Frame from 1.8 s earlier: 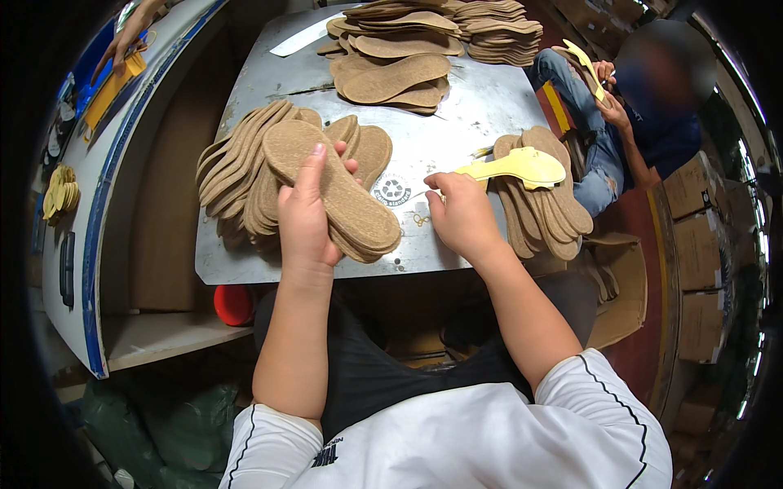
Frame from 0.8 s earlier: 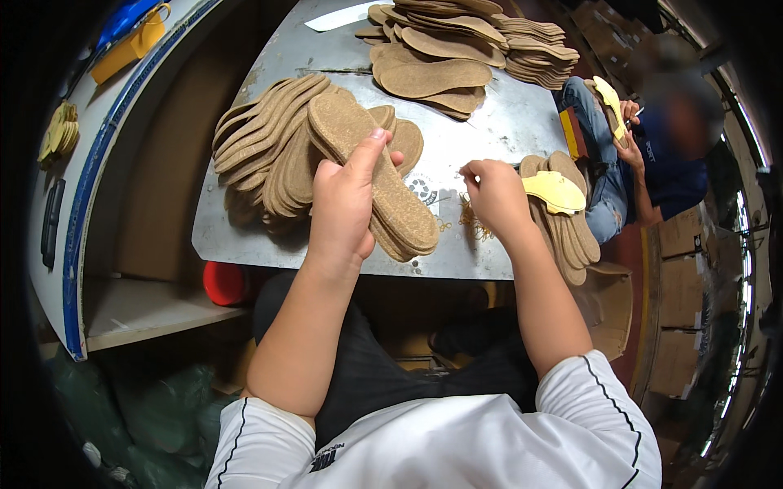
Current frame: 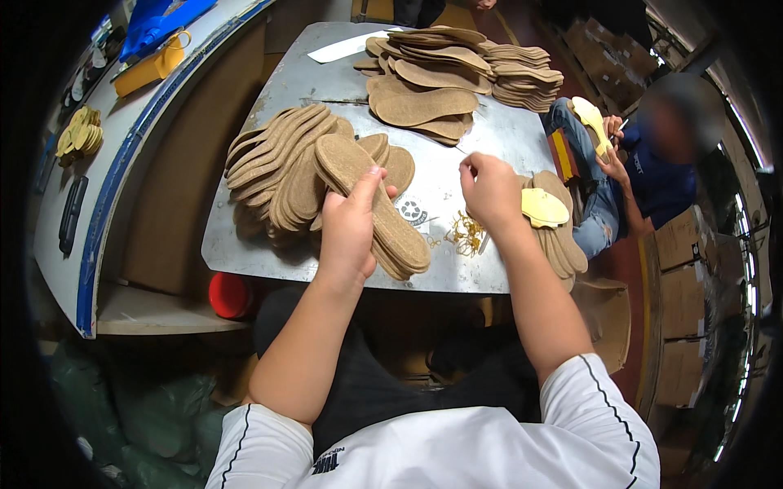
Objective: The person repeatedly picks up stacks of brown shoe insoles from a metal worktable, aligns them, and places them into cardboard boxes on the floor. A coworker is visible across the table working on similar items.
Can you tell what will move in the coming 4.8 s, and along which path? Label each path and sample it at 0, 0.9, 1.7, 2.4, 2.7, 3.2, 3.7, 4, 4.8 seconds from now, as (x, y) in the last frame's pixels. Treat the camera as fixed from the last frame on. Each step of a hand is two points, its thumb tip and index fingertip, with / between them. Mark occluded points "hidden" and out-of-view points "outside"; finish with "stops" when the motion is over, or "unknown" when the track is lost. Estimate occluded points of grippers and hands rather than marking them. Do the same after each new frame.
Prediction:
stack of brown insoles: (373, 205) (396, 195) (409, 197) (399, 196) (399, 200) (393, 200) (385, 195) (386, 199) (388, 201)
small stack of brown insoles: (422, 103) (419, 102) (418, 96) (430, 104) (419, 124) (408, 131) (413, 127) (435, 134) (436, 149)
left hand: (373, 167)/(385, 171) (414, 170)/(417, 174) (426, 179)/(428, 184) (418, 169)/(419, 175) (415, 171)/(418, 177) (406, 168)/(412, 180) (397, 166)/(402, 182) (396, 168)/(403, 176) (397, 168)/(403, 175)
right hand: (463, 169)/(463, 168) (434, 122)/(424, 94) (430, 106)/(420, 80) (423, 105)/(431, 96) (406, 128)/(425, 119) (401, 139)/(417, 120) (414, 137)/(422, 121) (431, 138)/(442, 122) (437, 164)/(453, 156)

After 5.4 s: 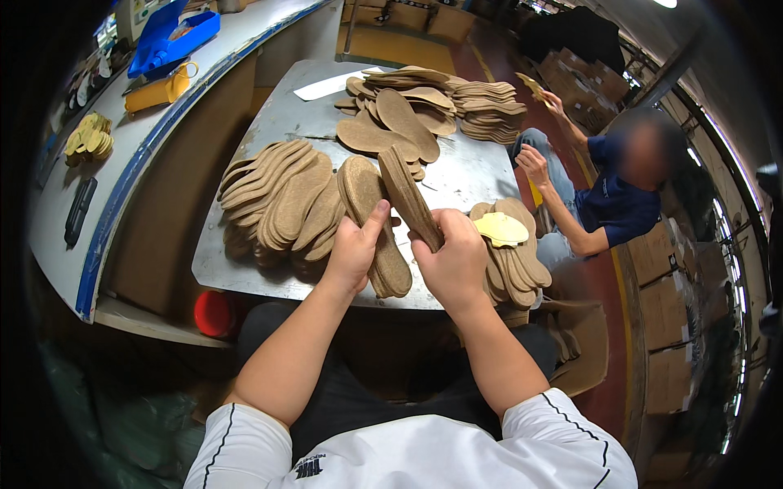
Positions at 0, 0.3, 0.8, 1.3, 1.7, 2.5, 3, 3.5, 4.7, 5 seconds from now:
stack of brown insoles: (374, 226) (379, 232) (383, 235) (409, 245) (421, 265) (421, 267) (420, 267) (421, 264) (417, 274) (400, 249)
small stack of brown insoles: (411, 202) (415, 208) (413, 218) hidden hidden hidden hidden hidden hidden hidden
left hand: (385, 201)/(390, 197) (401, 221)/(395, 198) (414, 232)/(409, 213) (408, 240)/(425, 222) (418, 245)/(435, 238) (416, 240)/(438, 239) (411, 233)/(432, 235) (407, 229)/(433, 236) (415, 251)/(430, 243) (393, 225)/(408, 225)
right hand: (420, 239)/(430, 223) (421, 247)/(432, 230) (414, 249)/(429, 231) (431, 238)/(425, 225) (448, 253)/(428, 239) (428, 290)/(433, 238) (416, 297)/(430, 241) (412, 301)/(437, 237) (424, 259)/(412, 244) (401, 241)/(417, 220)

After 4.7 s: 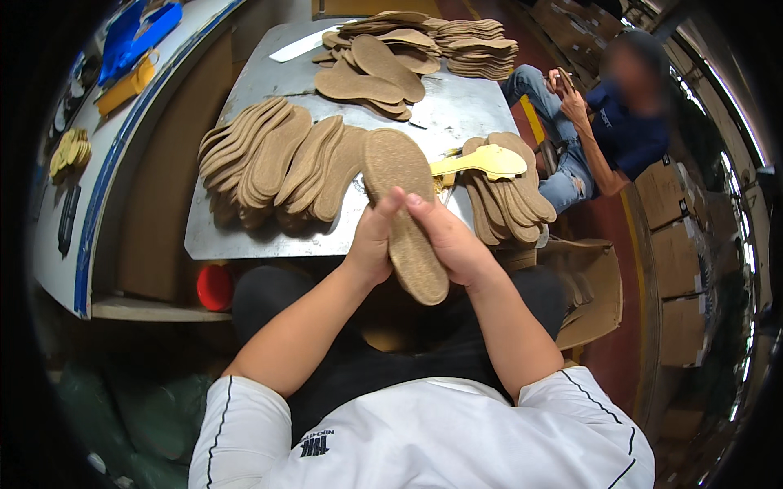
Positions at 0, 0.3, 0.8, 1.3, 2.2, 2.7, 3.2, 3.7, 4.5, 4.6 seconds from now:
stack of brown insoles: (405, 214) (384, 189) (352, 183) (357, 183) (393, 204) (396, 207) (411, 203) (462, 244) (493, 279) (500, 288)
yellow rubber band: hidden hidden hidden (414, 188) (406, 180) (407, 189) hidden hidden (472, 294) (478, 304)
left hand: (397, 188)/(417, 180) (371, 163)/(393, 164) (340, 146)/(359, 153) (358, 146)/(368, 151) (402, 177)/(399, 175) (408, 183)/(403, 174) (426, 208)/(391, 188) (428, 264)/(444, 230) (501, 268)/(485, 249) (512, 277)/(494, 257)
right hand: (409, 195)/(399, 183) (383, 180)/(401, 158) (427, 169)/(426, 166) (420, 186)/(418, 183) (411, 178)/(411, 179) (412, 180)/(400, 182) (369, 301)/(365, 263) (494, 192)/(483, 195) (566, 379)/(565, 345) (572, 389)/(562, 344)

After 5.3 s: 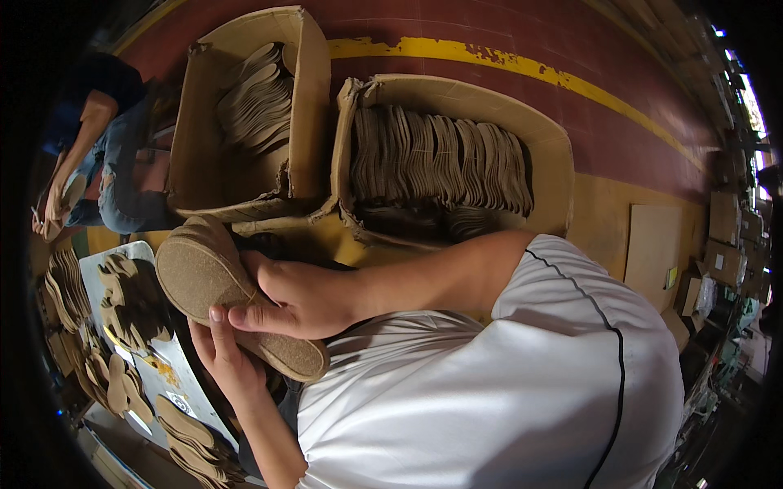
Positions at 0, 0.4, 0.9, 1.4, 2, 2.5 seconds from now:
stack of brown insoles: (235, 297) (232, 322) (226, 335) (228, 338) (237, 334) (243, 334)
yellow rubber band: (251, 300) (239, 322) (226, 342) (229, 346) (249, 358) (257, 357)
left hand: (203, 312)/(205, 287) (193, 325)/(207, 299) (184, 349)/(196, 316) (188, 352)/(199, 319) (210, 358)/(211, 317) (219, 356)/(215, 312)
right hand: (235, 324)/(248, 282) (271, 254)/(282, 250) (507, 220)/(508, 187) (504, 217)/(512, 179) (501, 219)/(511, 179) (450, 216)/(474, 187)

